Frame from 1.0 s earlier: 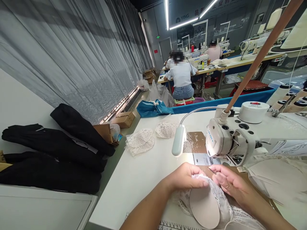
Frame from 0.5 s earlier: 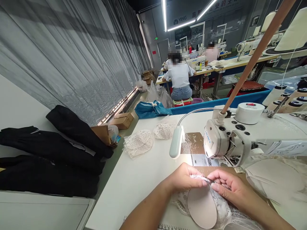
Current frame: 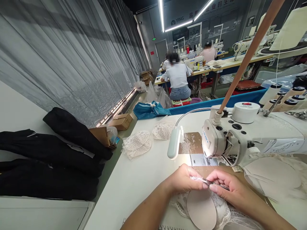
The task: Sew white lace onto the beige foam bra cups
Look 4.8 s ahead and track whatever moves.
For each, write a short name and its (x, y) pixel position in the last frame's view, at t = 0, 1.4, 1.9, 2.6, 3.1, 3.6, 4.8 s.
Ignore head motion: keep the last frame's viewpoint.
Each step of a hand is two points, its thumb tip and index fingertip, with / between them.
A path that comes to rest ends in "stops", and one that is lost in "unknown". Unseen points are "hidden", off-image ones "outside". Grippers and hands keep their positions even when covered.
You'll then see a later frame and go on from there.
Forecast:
beige foam bra cup with white lace: (202, 206) (196, 174) (196, 170) (200, 200) (198, 202) (198, 205) (157, 176)
small metal snips: (214, 184) (209, 178) (207, 172) (221, 183) (214, 182) (210, 182) hidden
right hand: (209, 185)/(207, 187) (211, 190)/(205, 182) (210, 185)/(207, 181) (208, 181)/(210, 186) (209, 182)/(203, 178) (207, 183)/(206, 185) unknown

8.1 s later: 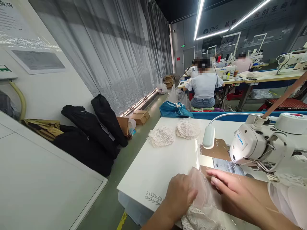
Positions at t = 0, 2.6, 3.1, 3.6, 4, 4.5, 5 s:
beige foam bra cup with white lace: hidden (249, 229) (244, 210) outside outside outside (242, 218)
beige foam bra cup with white lace: (201, 195) (165, 169) stops
left hand: (193, 191)/(191, 188) (245, 228)/(247, 229) outside outside outside outside/(239, 228) (240, 197)/(225, 200)

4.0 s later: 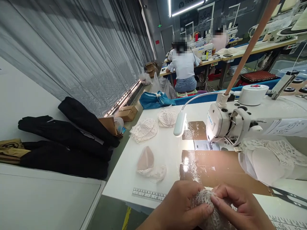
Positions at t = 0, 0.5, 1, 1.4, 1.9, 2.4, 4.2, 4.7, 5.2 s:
beige foam bra cup with white lace: (207, 208) (210, 205) (215, 193) (194, 151) (204, 162) (199, 151) (180, 160) (158, 158) (158, 155)
beige foam bra cup with white lace: (149, 164) (149, 164) (149, 164) (149, 164) (149, 164) (149, 164) hidden hidden (218, 190)
left hand: (212, 210)/(205, 210) (218, 211)/(211, 202) (210, 177)/(200, 180) (203, 154)/(204, 158) (210, 159)/(213, 158) (207, 151)/(211, 149) (192, 172)/(191, 168) (174, 173)/(169, 153) (197, 190)/(200, 190)
right hand: (211, 195)/(218, 212) (213, 194)/(219, 208) (226, 181)/(223, 188) (233, 165)/(226, 167) (227, 166)/(212, 161) (227, 163)/(209, 153) unknown

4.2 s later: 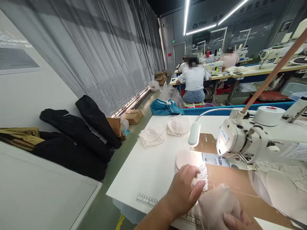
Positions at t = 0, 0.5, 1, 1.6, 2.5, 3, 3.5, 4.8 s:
beige foam bra cup with white lace: (191, 169) (166, 164) (165, 161) stops
beige foam bra cup with white lace: hidden hidden (230, 207) (228, 217) (212, 209) (215, 219) (220, 222) (217, 204)
left hand: (202, 183)/(201, 179) (181, 182)/(177, 161) (209, 203)/(210, 204) (224, 223)/(216, 184) (209, 189)/(215, 189) (205, 193)/(217, 220) (227, 229)/(218, 218) (207, 175)/(201, 184)

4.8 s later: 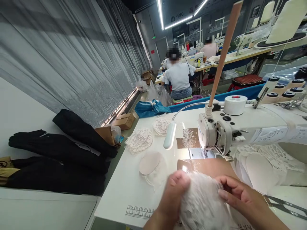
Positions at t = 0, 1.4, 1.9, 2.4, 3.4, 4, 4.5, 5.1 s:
beige foam bra cup with white lace: (202, 202) (193, 157) (193, 156) (205, 184) (199, 176) (196, 171) stops
left hand: (187, 178)/(184, 186) (203, 163)/(207, 159) (200, 160)/(203, 152) (198, 184)/(209, 182) (200, 168)/(205, 156) (202, 171)/(200, 174) (198, 169)/(198, 172) (205, 180)/(212, 177)
right hand: (219, 186)/(217, 190) (224, 171)/(205, 160) (224, 172)/(206, 164) (220, 170)/(210, 168) (221, 167)/(207, 161) (224, 170)/(213, 167) (223, 178)/(211, 179) (226, 182)/(218, 186)

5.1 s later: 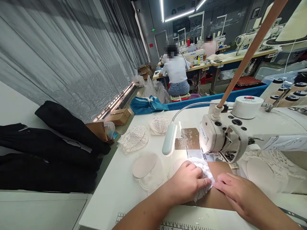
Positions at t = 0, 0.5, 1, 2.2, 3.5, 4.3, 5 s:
beige foam bra cup with white lace: (196, 176) (195, 176) (195, 177) (188, 158) (198, 181) (196, 174) (194, 169)
left hand: (204, 186)/(211, 182) (205, 186)/(211, 181) (204, 184)/(209, 175) (200, 168)/(205, 164) (206, 177)/(200, 174) (200, 170)/(202, 163) (203, 171)/(207, 163)
right hand: (226, 188)/(217, 191) (226, 186)/(216, 188) (223, 184)/(218, 190) (219, 173)/(204, 164) (219, 175)/(206, 169) (218, 179)/(209, 180) (219, 172)/(205, 164)

